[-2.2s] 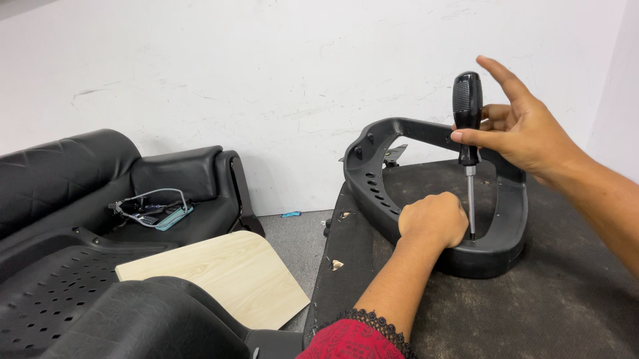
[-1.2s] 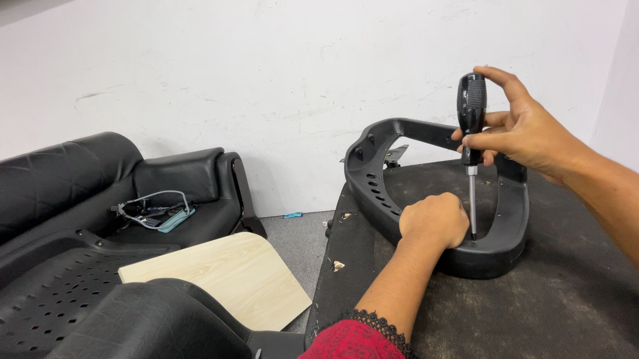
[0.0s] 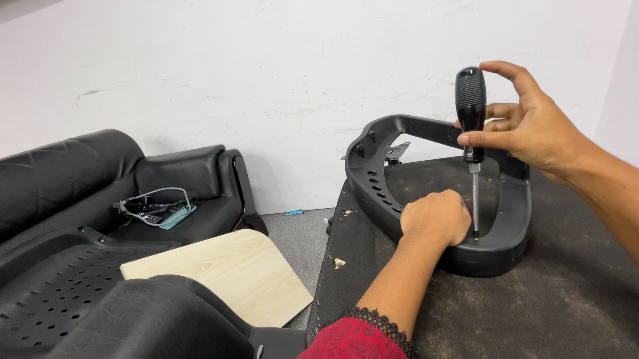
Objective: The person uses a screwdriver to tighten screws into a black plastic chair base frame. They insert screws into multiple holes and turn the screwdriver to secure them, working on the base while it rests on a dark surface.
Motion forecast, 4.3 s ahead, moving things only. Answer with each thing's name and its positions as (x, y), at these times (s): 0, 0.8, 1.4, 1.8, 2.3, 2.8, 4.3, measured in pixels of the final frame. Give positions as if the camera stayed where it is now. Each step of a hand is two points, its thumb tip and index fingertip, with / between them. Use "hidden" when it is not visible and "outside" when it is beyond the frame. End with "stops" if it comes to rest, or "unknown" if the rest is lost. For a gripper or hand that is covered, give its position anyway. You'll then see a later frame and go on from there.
left hand: (458, 208)/(455, 216) (458, 214)/(452, 218) (466, 223)/(468, 221) (469, 222)/(477, 228) (463, 214)/(471, 212) (465, 226)/(471, 224) (467, 224)/(470, 226)
right hand: (466, 142)/(487, 65) (463, 139)/(487, 63) (459, 146)/(488, 66) (469, 139)/(495, 72) (462, 141)/(488, 90) (466, 141)/(465, 107) (467, 140)/(474, 105)

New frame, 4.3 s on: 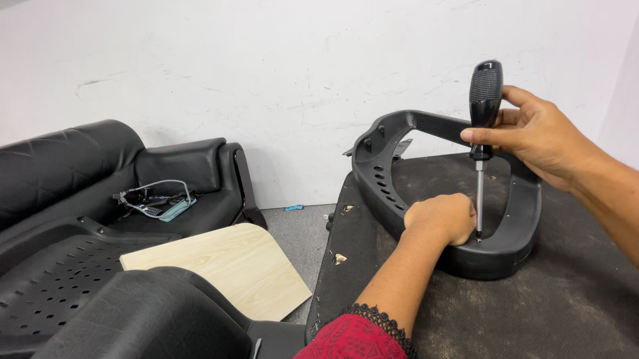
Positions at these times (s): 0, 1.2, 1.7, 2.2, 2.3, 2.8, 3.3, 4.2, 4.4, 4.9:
black-handled screwdriver: (482, 147) (483, 147) (486, 147) (480, 148) (487, 148) (485, 147) (487, 146) (531, 131) (539, 133) (543, 131)
black plastic chair frame: (447, 191) (447, 192) (447, 193) (447, 193) (447, 193) (446, 192) (447, 192) (444, 196) (444, 201) (451, 213)
small metal screw: (478, 239) (478, 239) (478, 239) (478, 239) (478, 239) (478, 239) (478, 239) (479, 214) (485, 213) (487, 211)
left hand: (469, 223)/(471, 225) (472, 224)/(470, 224) (470, 224)/(469, 225) (469, 225)/(471, 225) (469, 225)/(472, 224) (468, 224)/(471, 223) (468, 223)/(470, 224) (462, 215)/(471, 223) (462, 212)/(471, 219) (478, 229)/(477, 221)
right hand: (471, 138)/(478, 103) (471, 140)/(489, 91) (484, 130)/(485, 97) (481, 135)/(490, 90) (485, 132)/(484, 92) (476, 139)/(490, 93) (484, 127)/(486, 95) (533, 111)/(545, 92) (543, 112)/(554, 98) (550, 108)/(553, 102)

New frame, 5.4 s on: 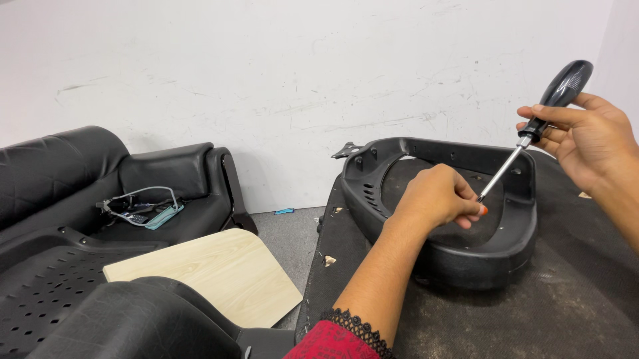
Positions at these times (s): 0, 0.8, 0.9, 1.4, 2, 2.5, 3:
black-handled screwdriver: (535, 129) (462, 201) (461, 217) (458, 226) (458, 226) (458, 226) hidden
small metal screw: (477, 204) hidden hidden hidden hidden (454, 208) hidden
left hand: (481, 212)/(473, 212) (435, 203)/(424, 203) (435, 203)/(427, 203) (445, 209)/(441, 194) (451, 211)/(443, 175) (455, 211)/(447, 175) (483, 186)/(476, 183)
right hand: (541, 107)/(547, 99) (461, 208)/(440, 198) (465, 222)/(439, 218) (458, 216)/(445, 205) (453, 201)/(454, 203) (455, 202)/(459, 205) (491, 184)/(492, 190)

